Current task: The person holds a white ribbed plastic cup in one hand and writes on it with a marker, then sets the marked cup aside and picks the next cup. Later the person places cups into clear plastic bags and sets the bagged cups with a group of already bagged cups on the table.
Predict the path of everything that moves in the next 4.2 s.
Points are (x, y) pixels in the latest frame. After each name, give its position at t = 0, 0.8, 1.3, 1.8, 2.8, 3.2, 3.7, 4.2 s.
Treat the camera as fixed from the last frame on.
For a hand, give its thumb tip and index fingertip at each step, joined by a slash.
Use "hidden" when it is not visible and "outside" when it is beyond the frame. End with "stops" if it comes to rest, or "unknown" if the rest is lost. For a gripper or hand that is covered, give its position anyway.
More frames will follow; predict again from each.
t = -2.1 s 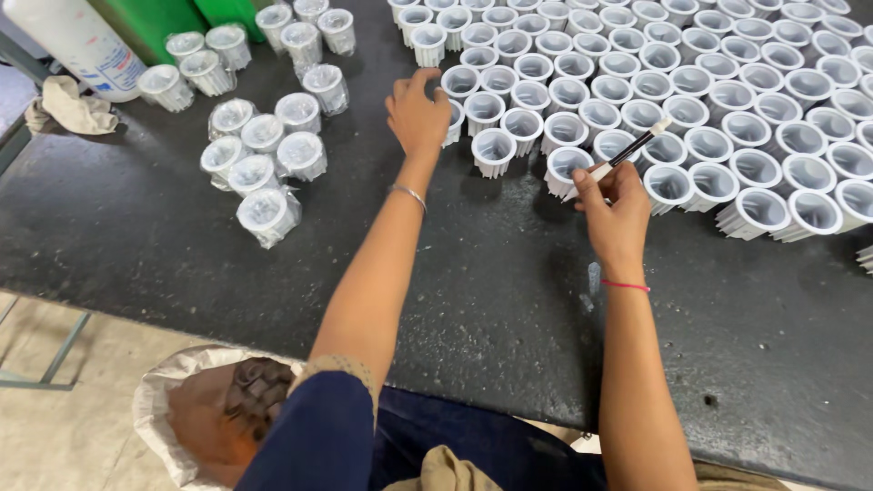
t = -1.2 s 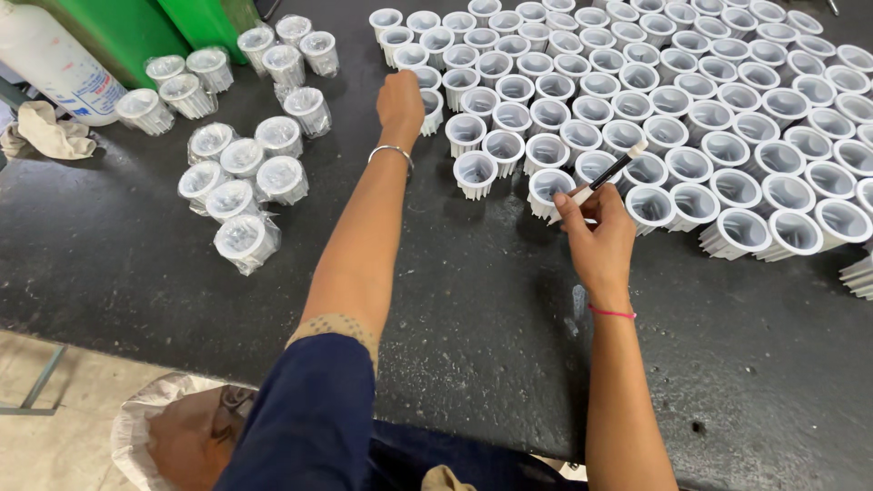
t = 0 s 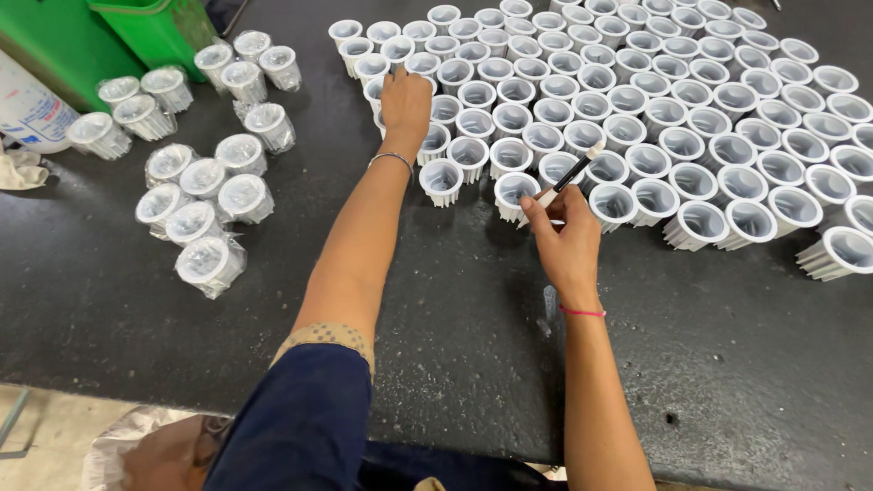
black and white marker: (563, 183) (579, 161) (588, 151) (592, 148) (531, 240) (582, 230) stops
white ribbed plastic cup: (245, 198) (245, 198) (245, 198) (245, 198) (294, 176) (434, 216) (468, 229) (445, 202)
clear plastic bag: (245, 200) (245, 200) (245, 200) (245, 200) (295, 178) (434, 217) (465, 230) (457, 204)
left hand: (418, 85)/(422, 89) (462, 70)/(458, 71) (478, 114)/(468, 76) (501, 116)/(478, 84) (312, 198)/(298, 183) (449, 240)/(424, 198) (463, 241)/(464, 193) (462, 214)/(446, 170)
right hand: (525, 199)/(542, 206) (527, 193)/(543, 199) (537, 178)/(556, 187) (543, 174)/(560, 183) (526, 263)/(543, 260) (567, 220)/(581, 211) (470, 225)/(479, 211) (491, 198)/(497, 194)

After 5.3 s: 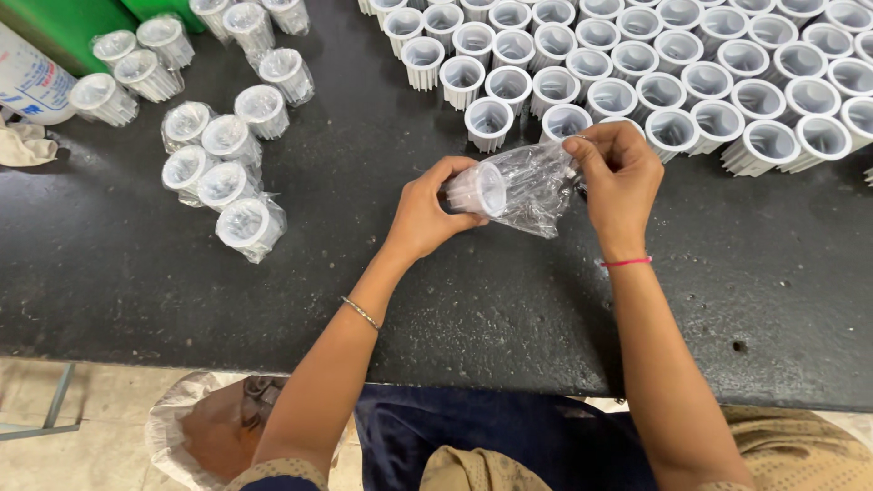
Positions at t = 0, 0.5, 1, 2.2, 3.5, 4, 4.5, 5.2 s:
white ribbed plastic cup: (476, 191) (448, 177) (455, 178) (496, 175) (483, 180) (485, 177) stops
clear plastic bag: (525, 187) (489, 169) (504, 166) (410, 193) (452, 256) (454, 253) (449, 258) (451, 220)
left hand: (483, 221)/(472, 169) (452, 201)/(443, 158) (469, 207)/(448, 155) (365, 143)/(352, 161) (485, 204)/(464, 175) (486, 212)/(463, 166) (488, 210)/(463, 164) (479, 209)/(467, 165)
right hand: (571, 140)/(581, 144) (537, 172)/(526, 162) (532, 186)/(545, 123) (523, 179)/(511, 176) (508, 187)/(504, 175) stops

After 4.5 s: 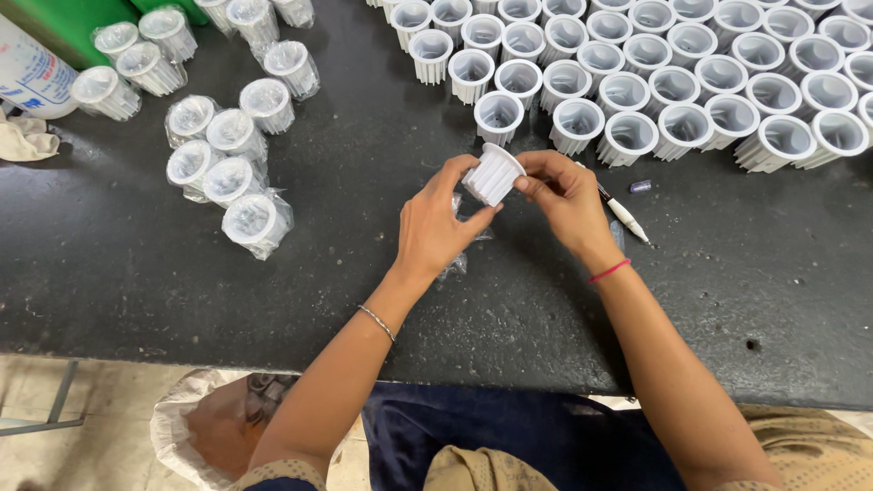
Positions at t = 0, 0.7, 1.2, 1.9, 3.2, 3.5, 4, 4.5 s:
white ribbed plastic cup: (492, 175) (495, 170) (487, 172) (493, 173) (488, 185) (487, 184) (483, 183) (478, 188)
clear plastic bag: (460, 255) (462, 217) (466, 253) (471, 255) (469, 266) (469, 264) stops
left hand: (496, 206)/(471, 160) (487, 206)/(475, 161) (457, 172)/(481, 186) (461, 168)/(488, 182) (462, 175)/(494, 202) (461, 174)/(491, 198) (461, 171)/(491, 199) (455, 172)/(477, 203)
right hand: (519, 183)/(516, 169) (517, 183)/(514, 169) (513, 186)/(509, 172) (521, 178)/(512, 167) (515, 178)/(506, 168) (514, 176)/(505, 167) (518, 181)/(507, 170) (513, 202)/(488, 192)

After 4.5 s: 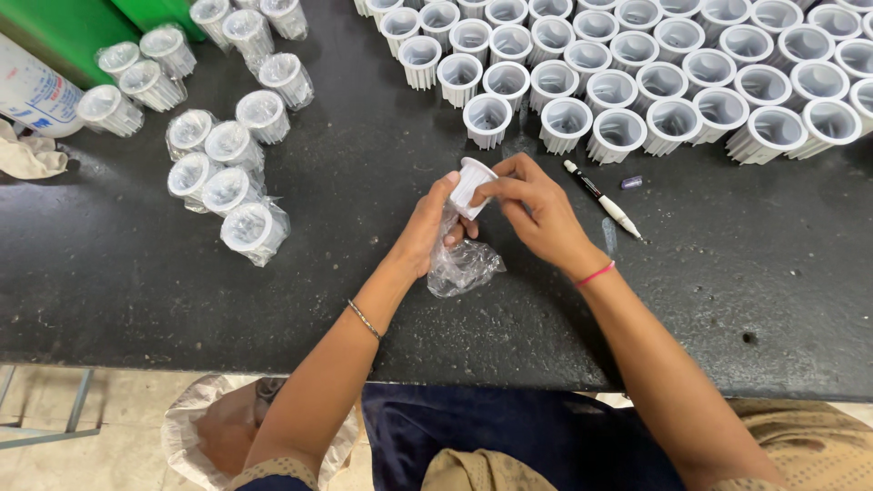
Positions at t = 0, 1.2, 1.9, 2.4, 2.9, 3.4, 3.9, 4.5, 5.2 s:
black and white marker: (604, 200) (604, 200) (604, 200) (604, 200) (604, 200) (604, 200) (604, 200) (617, 192) (624, 158)
white ribbed plastic cup: (472, 188) (427, 149) (401, 144) (368, 143) (385, 135) (413, 132) (432, 132) (478, 164) (505, 201)
clear plastic bag: (461, 262) (449, 234) outside hidden hidden hidden hidden hidden hidden
left hand: (449, 173)/(473, 204) (403, 156)/(447, 169) (372, 151)/(420, 161) (336, 154)/(382, 155) (358, 141)/(403, 152) (389, 137)/(431, 147) (413, 136)/(448, 134) (453, 154)/(491, 159) (487, 185)/(511, 192)
right hand: (507, 201)/(482, 192) (454, 260)/(459, 224) outside (722, 407)/(714, 412) (713, 358)/(711, 362) unknown

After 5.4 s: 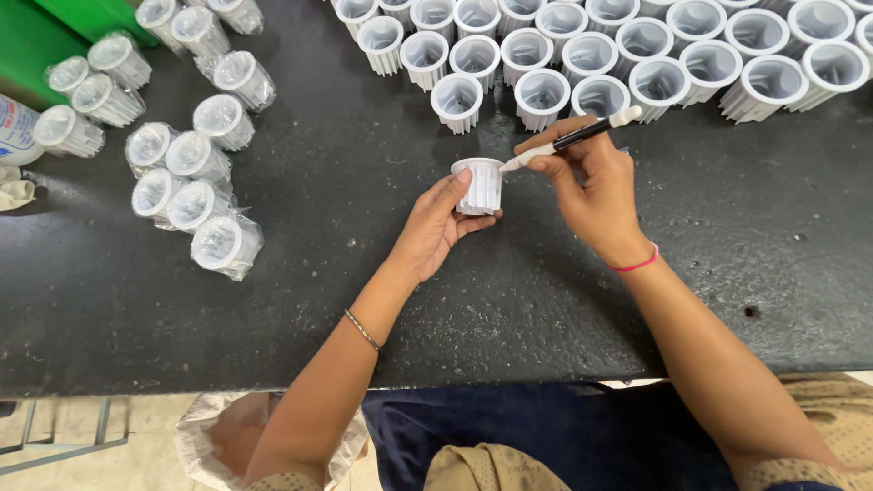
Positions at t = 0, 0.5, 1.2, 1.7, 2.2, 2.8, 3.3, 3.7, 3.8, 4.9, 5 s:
black and white marker: (570, 139) (558, 148) (550, 155) (555, 149) (558, 144) (605, 113) (570, 133) (563, 143) (564, 143) (557, 154) (557, 154)
white ribbed plastic cup: (477, 185) (479, 188) (477, 189) (477, 188) (474, 188) (472, 187) (484, 196) (488, 195) stops
left hand: (459, 173)/(486, 177) (461, 175)/(486, 179) (460, 175)/(484, 178) (460, 174)/(484, 178) (453, 173)/(483, 178) (449, 170)/(483, 180) (468, 179)/(485, 189) (472, 179)/(489, 190) stops
right hand: (537, 154)/(546, 138) (530, 163)/(537, 146) (526, 168)/(525, 152) (529, 165)/(529, 147) (531, 164)/(537, 143) (564, 130)/(559, 121) (532, 157)/(535, 149) (531, 164)/(529, 159) (531, 163)/(528, 159) (534, 171)/(521, 166) (535, 170)/(522, 166)

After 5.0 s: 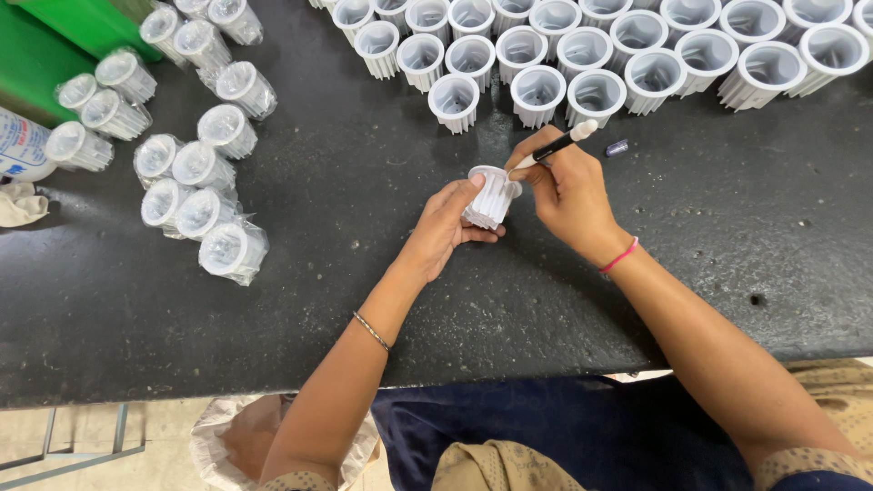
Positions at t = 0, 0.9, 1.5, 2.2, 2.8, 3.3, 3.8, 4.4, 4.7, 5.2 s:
black and white marker: (550, 149) (547, 156) (558, 143) (549, 147) (551, 143) (552, 140) (560, 127) (675, 58) stops
white ribbed plastic cup: (491, 196) (490, 198) (490, 198) (492, 191) (494, 186) (494, 184) (492, 183) (448, 155) stops
left hand: (473, 177)/(493, 190) (473, 179)/(493, 194) (471, 180)/(491, 193) (474, 174)/(493, 186) (478, 167)/(497, 180) (477, 167)/(496, 180) (472, 165)/(494, 177) (424, 150)/(440, 133) (420, 149)/(437, 130) (444, 160)/(433, 129)
right hand: (531, 166)/(518, 162) (531, 171)/(517, 166) (526, 165)/(520, 161) (529, 161)/(515, 159) (527, 155)/(520, 152) (526, 154)/(520, 151) (530, 144)/(529, 136) (623, 68)/(633, 63) stops

